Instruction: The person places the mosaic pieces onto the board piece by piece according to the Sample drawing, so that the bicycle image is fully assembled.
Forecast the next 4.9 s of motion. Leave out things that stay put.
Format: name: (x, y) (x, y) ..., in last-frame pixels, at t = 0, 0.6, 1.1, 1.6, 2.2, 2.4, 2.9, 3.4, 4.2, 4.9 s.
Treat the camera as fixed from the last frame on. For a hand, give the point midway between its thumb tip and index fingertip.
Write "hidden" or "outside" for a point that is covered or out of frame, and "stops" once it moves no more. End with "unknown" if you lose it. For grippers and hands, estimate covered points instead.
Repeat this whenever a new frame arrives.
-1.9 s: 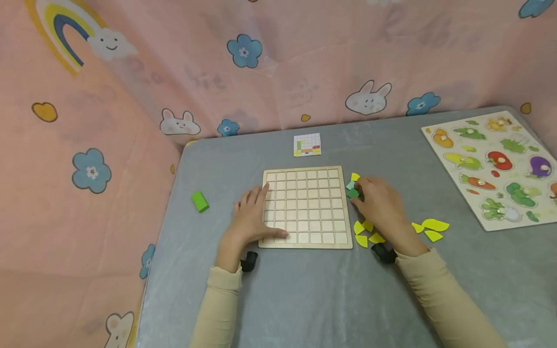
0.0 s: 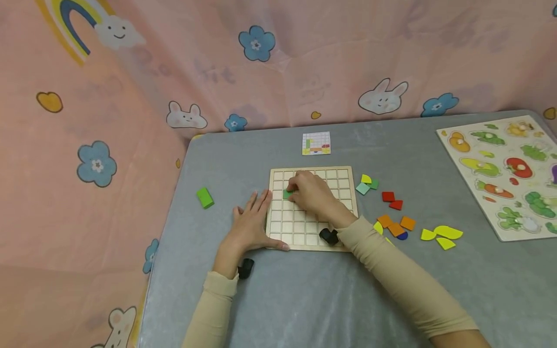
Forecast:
green square tile: (362, 189) (363, 188) (363, 187) (362, 189) (361, 189) (352, 182) (301, 195) (287, 204) stops
right hand: (296, 196) (343, 187) (368, 187) (369, 191) (368, 189) (358, 185) (309, 194) (294, 203) (313, 202) (381, 180)

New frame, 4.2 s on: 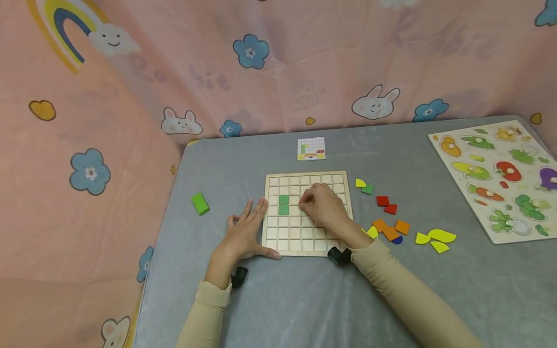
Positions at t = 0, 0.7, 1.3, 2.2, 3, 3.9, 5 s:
green square tile: (367, 190) (369, 188) (366, 191) (322, 198) (283, 220) stops
yellow quarter-circle tile: (360, 184) (360, 184) (360, 184) (360, 184) (360, 184) (348, 181) (333, 181)
right hand: (308, 206) (375, 184) (376, 192) (333, 201) (295, 222) (347, 184) (340, 182)

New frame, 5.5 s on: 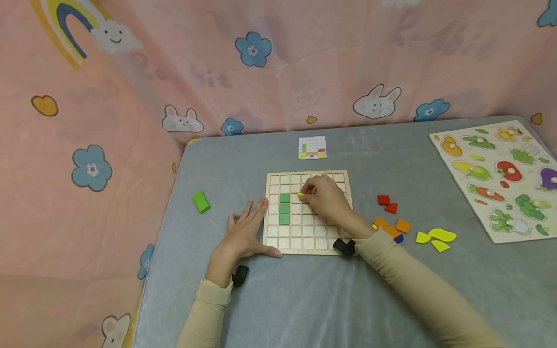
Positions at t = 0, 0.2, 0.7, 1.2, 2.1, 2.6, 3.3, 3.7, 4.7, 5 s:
yellow quarter-circle tile: hidden hidden hidden hidden (365, 232) (337, 210) (275, 227) stops
right hand: (309, 196) (303, 197) (303, 198) (324, 202) (369, 235) (343, 209) (283, 224) (283, 229) (340, 226) (364, 229)

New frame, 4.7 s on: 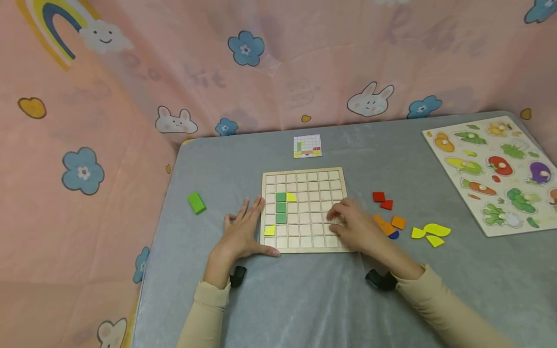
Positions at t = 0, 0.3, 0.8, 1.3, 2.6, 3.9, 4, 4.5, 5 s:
yellow quarter-circle tile: (370, 227) (370, 227) (375, 228) (319, 221) (281, 230) stops
yellow quarter-circle tile: (364, 245) (364, 245) (364, 245) (364, 245) (364, 245) (341, 239) (328, 237) (279, 236) (267, 238)
right hand: (335, 224) (360, 227) (369, 232) (323, 225) (302, 230) (343, 241) (330, 241) (284, 239) (272, 242)

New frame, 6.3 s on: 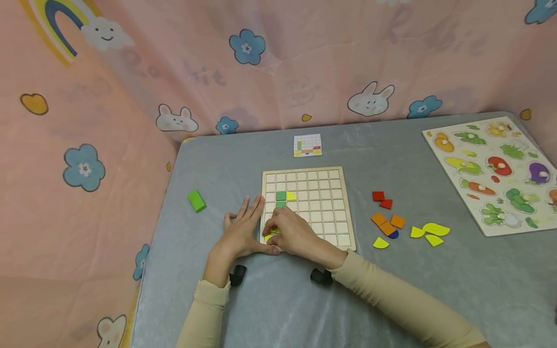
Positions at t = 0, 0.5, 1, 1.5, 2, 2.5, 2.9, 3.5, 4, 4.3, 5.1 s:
yellow quarter-circle tile: (380, 243) (380, 243) (380, 243) (380, 243) (378, 242) (329, 228) (294, 230) (279, 238) stops
orange square tile: (379, 219) (379, 219) (379, 219) (379, 222) (377, 223) (377, 223) (377, 223) (377, 223) (377, 223) (370, 220) (350, 213)
left hand: (279, 222) (279, 225) (275, 229) (275, 228) (275, 229) (280, 233) (280, 234) (280, 235) (275, 229) stops
right hand: (273, 240) (297, 228) (372, 216) (381, 222) (380, 246) (334, 230) (298, 232) (287, 236) (304, 228) (342, 221) (355, 216)

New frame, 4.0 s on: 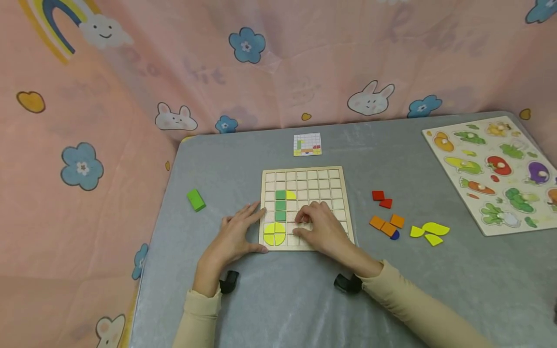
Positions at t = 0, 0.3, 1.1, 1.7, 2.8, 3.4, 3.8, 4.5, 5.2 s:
orange square tile: (377, 222) (370, 220) (350, 213) (300, 219) (292, 227) stops
orange square tile: (388, 229) (388, 229) (388, 229) (388, 229) (388, 229) (389, 228) (380, 225) (328, 225) (303, 227)
right hand: (304, 228) (342, 220) (354, 215) (305, 222) (337, 227) (396, 230) (384, 228) (334, 227) (311, 229)

